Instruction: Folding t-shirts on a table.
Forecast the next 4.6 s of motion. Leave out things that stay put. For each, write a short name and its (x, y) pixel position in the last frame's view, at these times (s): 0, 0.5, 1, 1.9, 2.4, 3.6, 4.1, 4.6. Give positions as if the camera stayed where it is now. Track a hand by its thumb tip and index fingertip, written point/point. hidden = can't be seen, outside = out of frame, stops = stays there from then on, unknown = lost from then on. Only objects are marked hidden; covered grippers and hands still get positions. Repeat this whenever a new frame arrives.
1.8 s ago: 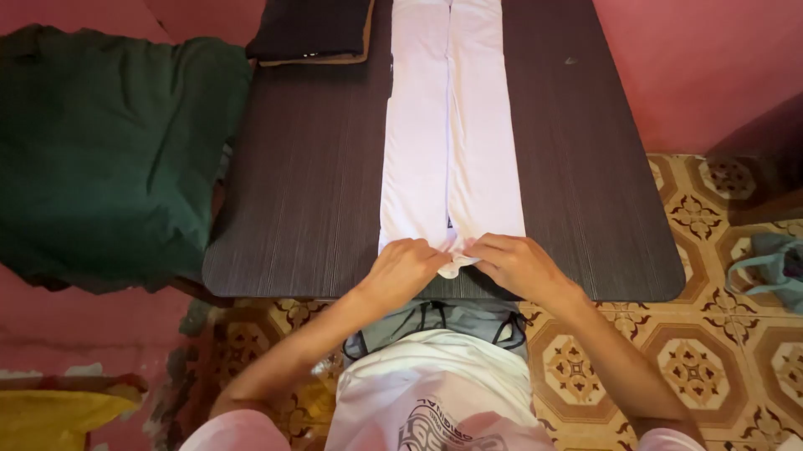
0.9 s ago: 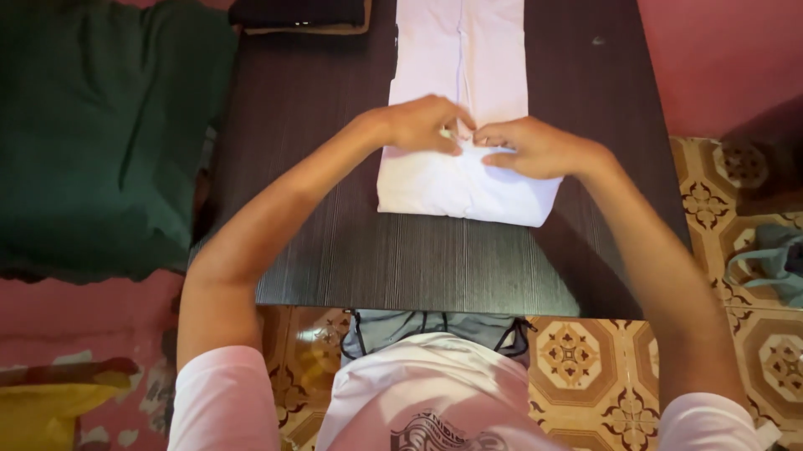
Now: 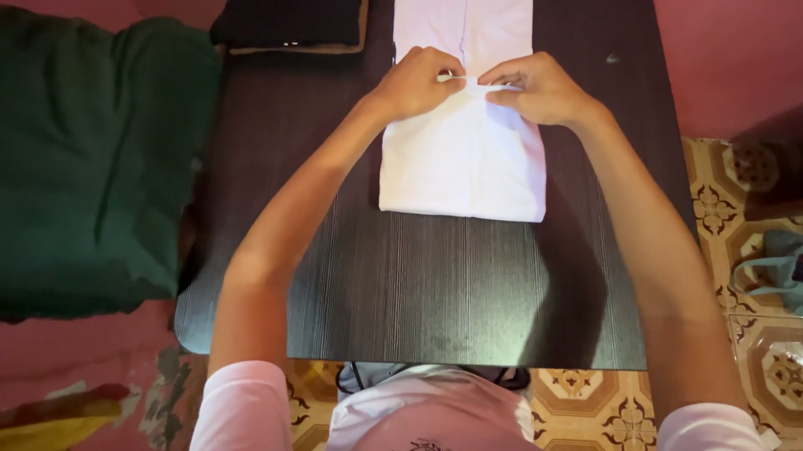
left hand: (457, 83)/(457, 86) (451, 72)/(455, 71) (454, 89)/(453, 79) (467, 89)/(461, 90) (413, 92)/(399, 83) (430, 81)/(426, 69) (454, 85)/(457, 80) (449, 80)/(452, 83)
right hand: (498, 99)/(483, 85) (493, 83)/(477, 69) (490, 95)/(491, 80) (500, 89)/(513, 90) (459, 96)/(455, 77) (467, 80)/(454, 73) (482, 95)/(468, 68) (475, 93)/(465, 61)

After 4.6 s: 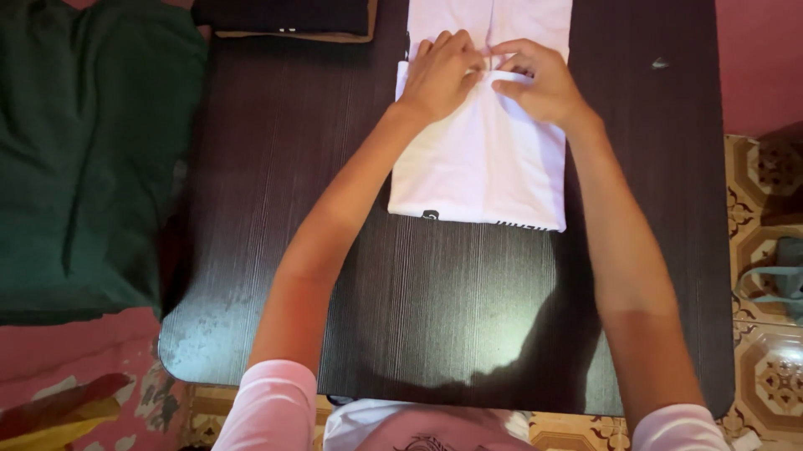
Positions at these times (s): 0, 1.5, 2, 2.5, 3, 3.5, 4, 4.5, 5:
white printed t-shirt: (482, 100) (483, 97) (484, 110) stops
left hand: (473, 72)/(475, 76) (411, 124)/(405, 94) (400, 199)/(392, 175) (387, 207)/(384, 192) (471, 126)/(461, 90) (480, 121)/(464, 81) (429, 106)/(395, 62) (493, 159)/(474, 111) (465, 197)/(436, 138)
right hand: (500, 90)/(492, 54) (552, 146)/(556, 129) (559, 210)/(564, 192) (556, 219)/(560, 205) (498, 129)/(500, 97) (489, 124)/(494, 87) (534, 119)/(570, 79) (489, 158)/(502, 110) (497, 187)/(522, 142)

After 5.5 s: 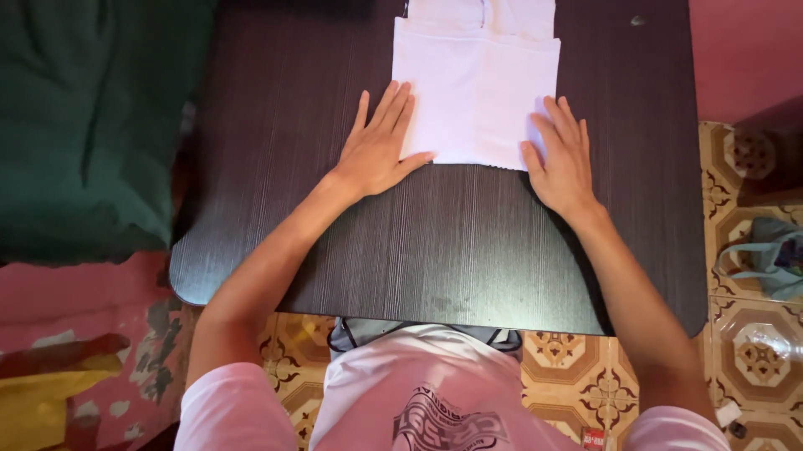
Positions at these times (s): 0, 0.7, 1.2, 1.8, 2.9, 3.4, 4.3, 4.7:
white printed t-shirt: (477, 69) (473, 71) (478, 68) (477, 47) (478, 38) stops
left hand: (435, 154)/(422, 104) (443, 163)/(434, 165) (438, 178)/(425, 163) (443, 169)/(408, 171) (493, 82)/(472, 25) (442, 48)/outside (482, 124)/(476, 69) (451, 122)/(432, 70)
right hand: (511, 158)/(522, 116) (487, 168)/(479, 166) (501, 166)/(507, 168) (510, 166)/(509, 161) (484, 71)/(502, 32) (539, 57)/(568, 28) (484, 105)/(496, 69) (495, 118)/(521, 73)

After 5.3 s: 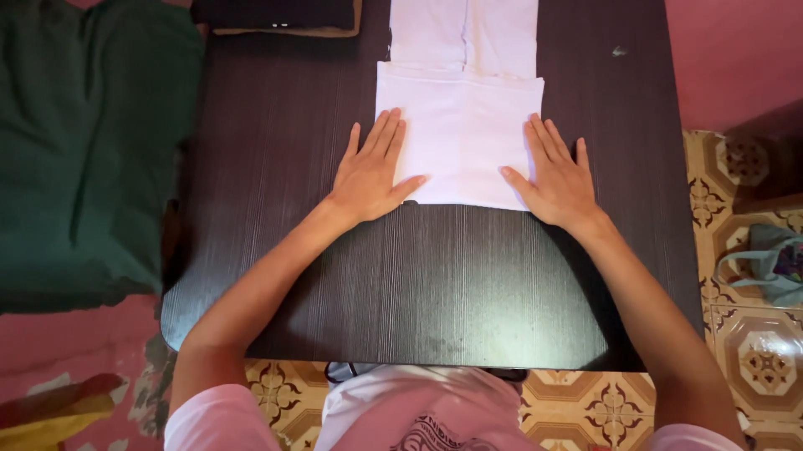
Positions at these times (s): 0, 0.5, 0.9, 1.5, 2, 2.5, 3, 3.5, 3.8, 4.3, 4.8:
white printed t-shirt: (460, 93) (460, 93) (460, 93) (460, 93) (460, 93) (460, 93) (469, 79) (469, 98) (462, 169) (462, 157) (467, 153)
left hand: (423, 178)/(402, 125) (429, 160)/(405, 118) (466, 116)/(443, 72) (452, 90)/(425, 48) (424, 86)/(403, 43) (440, 203)/(443, 174) (441, 203)/(437, 196) (443, 216)/(434, 218) (442, 282)/(448, 287) (459, 209)/(469, 214) (413, 129)/(429, 122)
right hand: (505, 172)/(530, 126) (505, 155)/(529, 119) (471, 108)/(487, 70) (476, 94)/(499, 59) (507, 96)/(531, 63) (468, 201)/(466, 175) (468, 207)/(468, 195) (476, 227)/(477, 223) (484, 292)/(491, 295) (517, 257)/(499, 237) (539, 158)/(524, 143)

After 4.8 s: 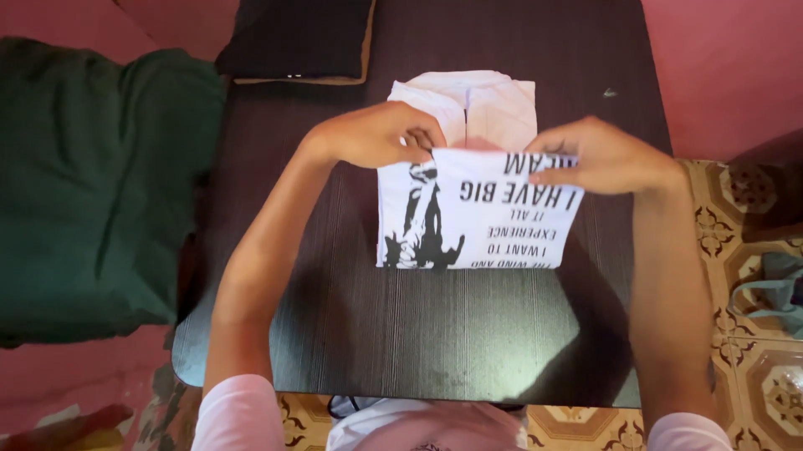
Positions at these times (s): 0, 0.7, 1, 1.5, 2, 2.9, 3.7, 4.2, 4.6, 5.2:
white printed t-shirt: (470, 182) (459, 148) (460, 147) (462, 142) (465, 144) (465, 143) (465, 143) (466, 154) stops
left hand: (419, 160)/(434, 154) (407, 84)/(412, 71) (416, 90)/(413, 74) (409, 88)/(399, 82) (407, 92)/(394, 77) (463, 196)/(444, 152) (416, 234)/(380, 187) (406, 207)/(388, 193) (399, 203)/(392, 196) (411, 228)/(397, 195)
right hand: (539, 186)/(524, 172) (522, 90)/(521, 66) (521, 93)/(518, 75) (533, 83)/(538, 63) (533, 90)/(549, 66) (474, 189)/(478, 163) (513, 214)/(534, 188) (532, 207)/(540, 197) (541, 201)/(545, 194) (538, 203)/(559, 190)

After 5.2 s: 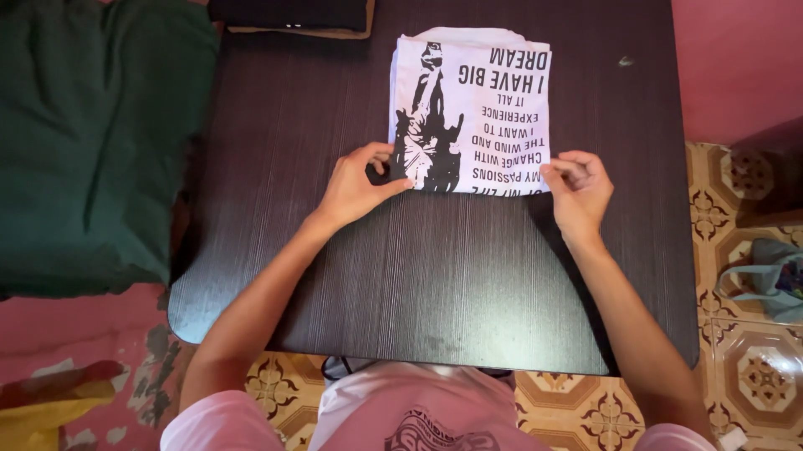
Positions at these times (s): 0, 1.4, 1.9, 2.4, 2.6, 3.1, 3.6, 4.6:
left hand: (410, 185)/(396, 151) (382, 192)/(380, 160) (398, 197)/(389, 170) (441, 233)/(415, 158) (441, 238)/(413, 161) (424, 116)/(409, 91) (406, 56)/(403, 47) (392, 37)/(381, 23)
right hand: (540, 168)/(563, 155) (528, 204)/(540, 164) (517, 194)/(537, 159) (489, 214)/(501, 162) (487, 218)/(502, 163) (546, 111)/(549, 96) (530, 75)/(544, 64) (541, 44)/(552, 30)

